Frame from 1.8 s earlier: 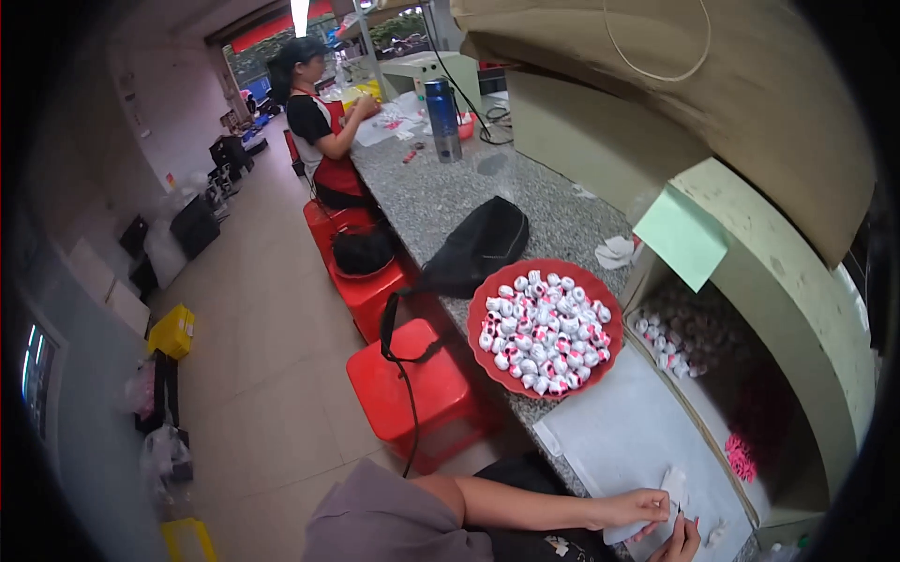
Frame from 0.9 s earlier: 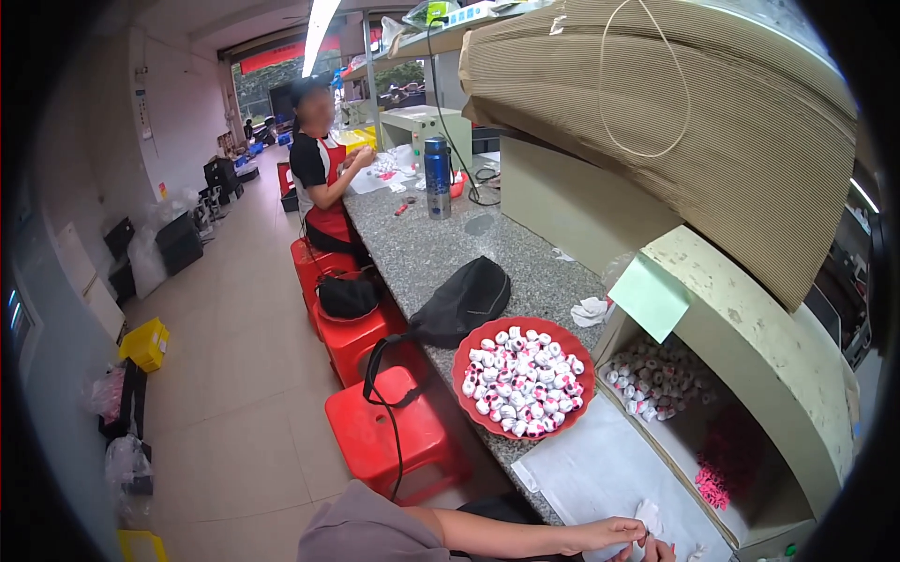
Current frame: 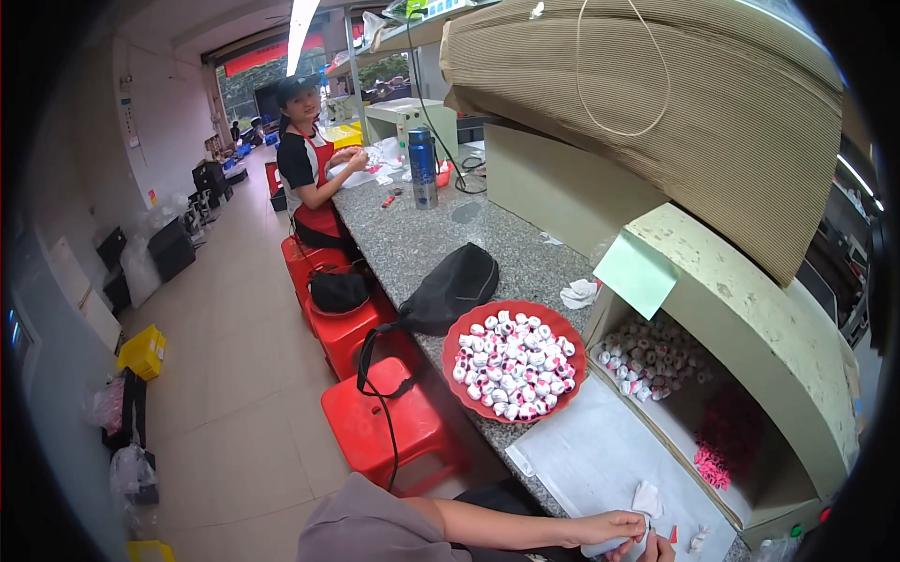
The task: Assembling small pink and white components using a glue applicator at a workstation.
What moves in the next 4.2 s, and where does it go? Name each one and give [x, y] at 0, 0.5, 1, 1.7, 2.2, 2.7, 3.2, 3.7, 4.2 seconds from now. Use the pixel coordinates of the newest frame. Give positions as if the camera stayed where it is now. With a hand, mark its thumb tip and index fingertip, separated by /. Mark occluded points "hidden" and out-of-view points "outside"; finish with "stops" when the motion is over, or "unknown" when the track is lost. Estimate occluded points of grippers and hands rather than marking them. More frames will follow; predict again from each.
translucent glue bottle with orange needle tip: [602, 547] [595, 541] [603, 552] [630, 551] [628, 546] [628, 544] [639, 546] outside [665, 534]
black craft knife: hidden [645, 560] outside outside stops
small crumpled tissue wad: [697, 540] [697, 540] [697, 540] [698, 545] [663, 547] [700, 555] stops
left hand: [644, 525]/[635, 539] [632, 528]/[625, 531] [636, 540]/[628, 553] [656, 538]/[655, 545] [651, 546]/[649, 545] [654, 538]/[651, 543] [657, 534]/[661, 531] unknown
right hand: [647, 558]/[655, 534] [639, 551]/[644, 532] outside/[650, 550] [690, 555]/[701, 544] [660, 551]/[668, 548] [700, 560]/[706, 557] [626, 553]/[649, 542] outside/[688, 560] [652, 542]/[671, 530]

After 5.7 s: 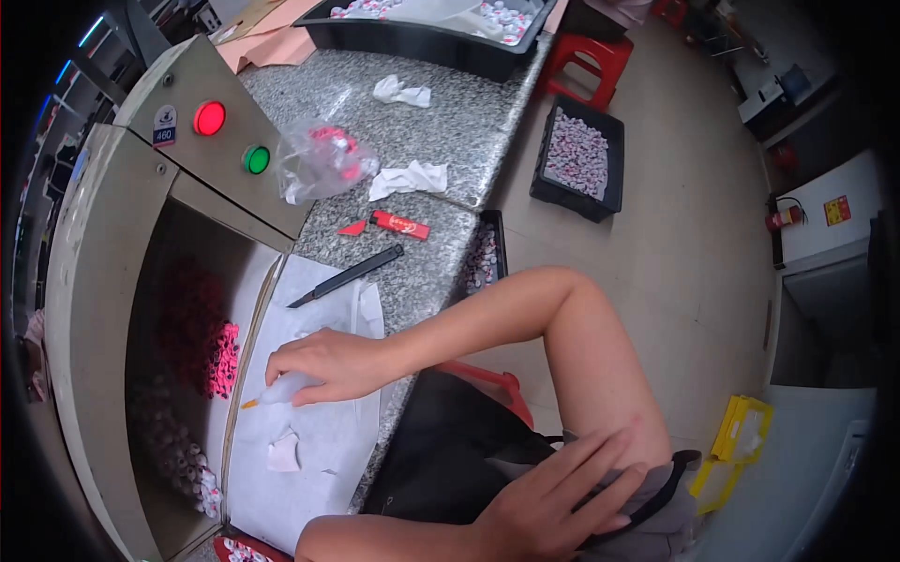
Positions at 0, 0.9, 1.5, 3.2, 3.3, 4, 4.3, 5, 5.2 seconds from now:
translucent glue bottle with orange needle tip: [285, 388] [288, 454] [291, 462] [291, 458] [290, 459] [291, 461] stops
left hand: [628, 519]/[641, 473] outside/[650, 548] outside [619, 558]/[630, 534] [617, 559]/[629, 535] [605, 555]/[613, 537] [605, 558]/[612, 535] outside/[608, 559] outside
right hand: [301, 402]/[280, 377] [309, 468]/[280, 451] stops

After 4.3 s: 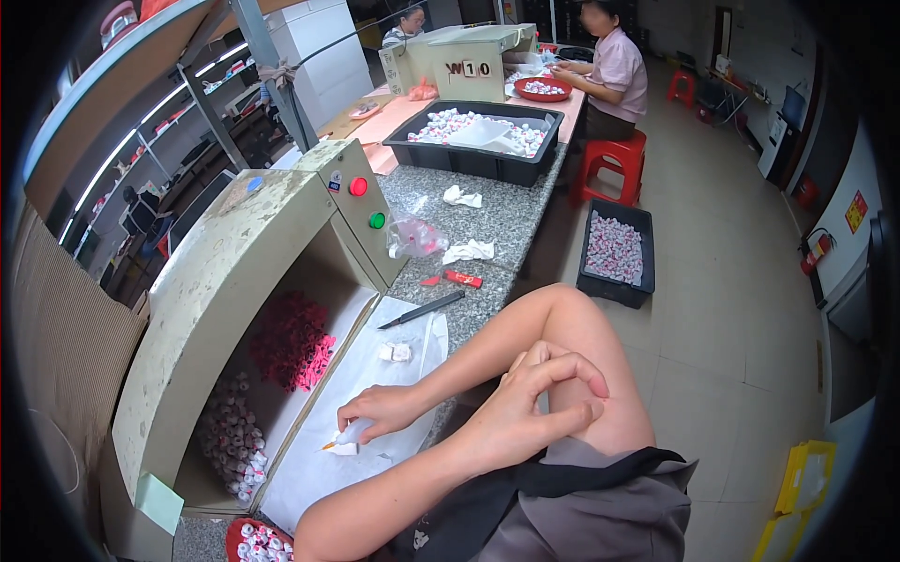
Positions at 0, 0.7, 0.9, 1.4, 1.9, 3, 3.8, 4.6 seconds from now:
translucent glue bottle with orange needle tip: [354, 430] [356, 431] [356, 433] [359, 430] [366, 427] [403, 407] [338, 456] [365, 419]
left hand: [596, 415]/[599, 399] [575, 439]/[598, 412] [545, 457]/[561, 445] [563, 505]/[573, 482] [575, 481]/[579, 446] [660, 509]/[661, 494] [221, 413]/[221, 402] [254, 413]/[245, 401]
right hand: [369, 445]/[348, 428] [368, 445]/[349, 430] [368, 445]/[349, 431] [371, 445]/[351, 429] [379, 441]/[360, 424] [412, 424]/[397, 408] [357, 461]/[336, 452] [377, 432]/[354, 418]

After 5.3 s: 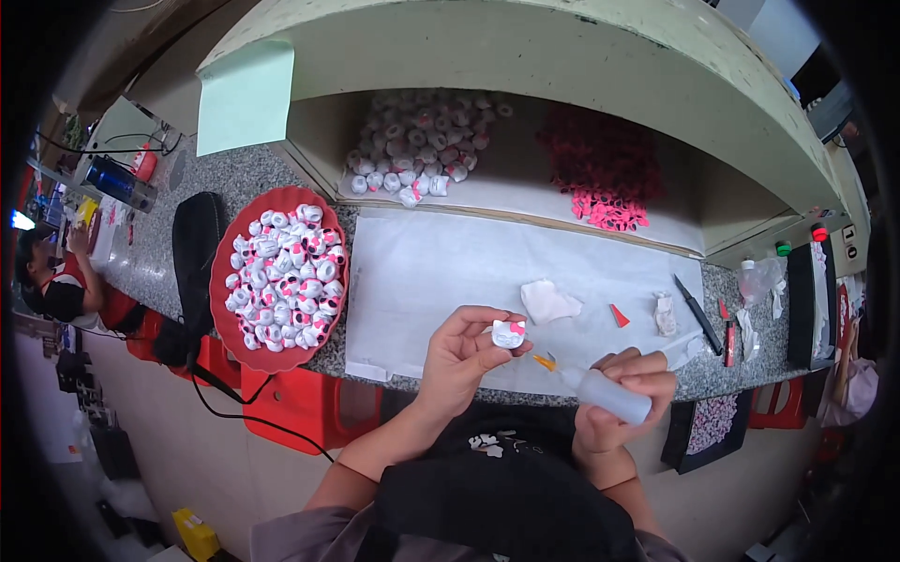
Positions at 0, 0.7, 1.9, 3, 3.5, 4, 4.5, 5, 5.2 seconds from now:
translucent glue bottle with orange needle tip: [607, 395] [579, 412] [578, 413] [572, 413] [626, 334] [547, 179] [591, 166] [561, 309] [564, 320]
white cat-head piece with pink bow: [509, 333] [514, 337] [517, 339] [517, 339] [481, 315] [437, 306] [475, 294] [496, 316] [486, 316]
left hand: [508, 356]/[504, 316] [512, 359]/[508, 319] [513, 360]/[514, 320] [516, 362]/[518, 328] [487, 337]/[476, 301] [448, 328]/[435, 293] [479, 316]/[475, 279] [495, 337]/[494, 294] [487, 342]/[486, 303]
right hand: [589, 410]/[628, 381] [536, 437]/[591, 412] [537, 432]/[593, 414] [535, 430]/[585, 412] [606, 343]/[638, 314] [559, 185]/[550, 165] [577, 166]/[573, 160] [531, 310]/[534, 300] [524, 321]/[532, 318]

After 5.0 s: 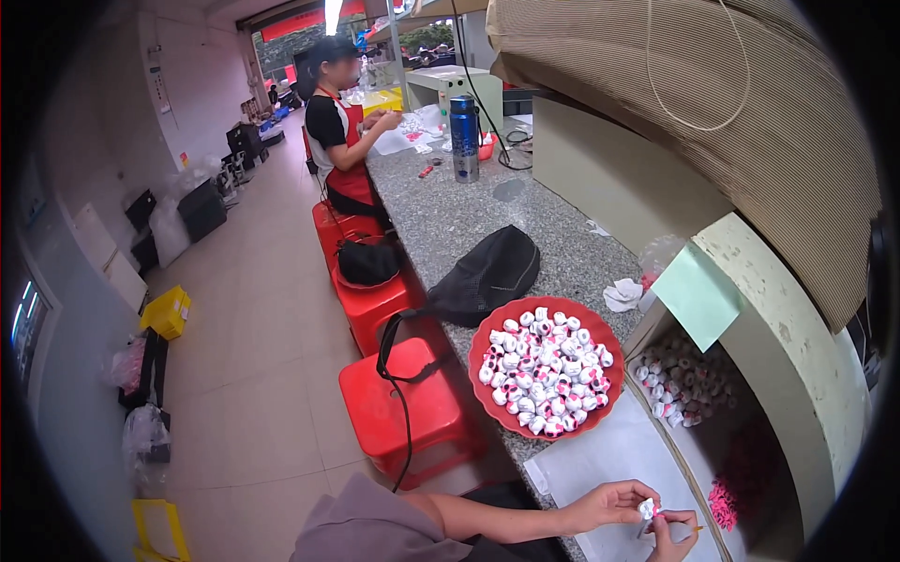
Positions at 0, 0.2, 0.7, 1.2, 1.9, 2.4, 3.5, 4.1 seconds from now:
translucent glue bottle with orange needle tip: [672, 532] [665, 540] [651, 551] [645, 551] [642, 552] [642, 547] [662, 554] [648, 558]
white cat-head piece with pink bow: [648, 509] [644, 505] [633, 520] [633, 519] [629, 529] [632, 522] [635, 511] [640, 535]
tiny pink sunglasses piece: [657, 516] [648, 522] [628, 528] [629, 526] hidden hidden [633, 518] hidden
left hand: [638, 519]/[658, 497] [631, 518]/[651, 498] [619, 526]/[639, 512] [623, 529]/[641, 513] [617, 531]/[634, 521] [621, 527]/[639, 515] [625, 515]/[638, 502] [629, 535]/[646, 524]
right hand: [660, 521]/[665, 517] [646, 525]/[651, 527] [633, 537]/[639, 536] [627, 534]/[640, 532] [618, 537]/[635, 528] [623, 533]/[639, 520] [648, 534]/[660, 530] [628, 547]/[652, 529]

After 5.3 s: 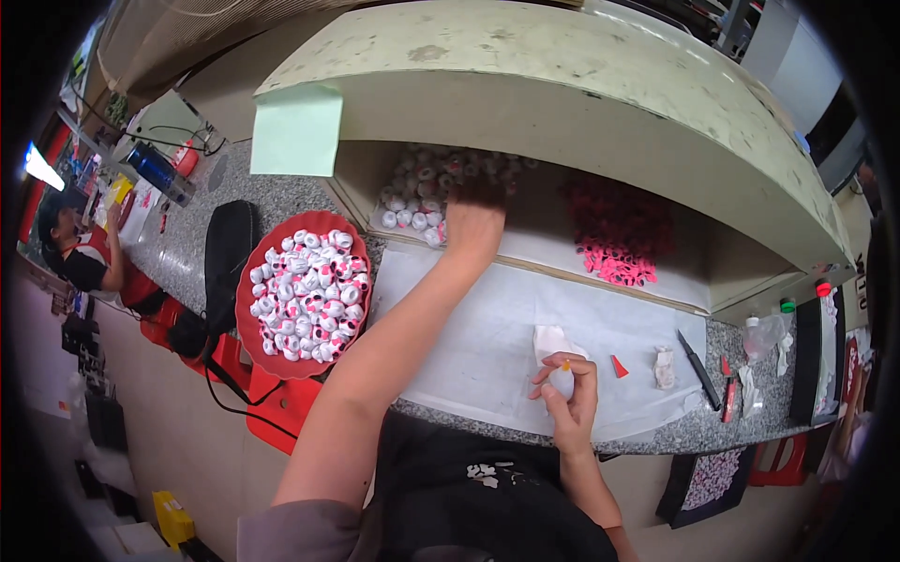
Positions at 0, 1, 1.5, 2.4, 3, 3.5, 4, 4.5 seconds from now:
translucent glue bottle with orange needle tip: [561, 382] [614, 409] [564, 444] [562, 445] [562, 450] [558, 444] stops
white cat-head piece with pink bow: hidden [506, 366] [508, 374] [511, 379] stops
left hand: [501, 200]/[502, 186] [503, 380]/[509, 358] [504, 394]/[507, 362] [507, 398]/[511, 363] stops
right hand: [549, 390]/[560, 366] [613, 422]/[633, 395] [528, 460]/[582, 441] [523, 457]/[573, 442] [523, 462]/[575, 448] [521, 455]/[570, 442] [517, 458]/[565, 440] [527, 452]/[576, 440]

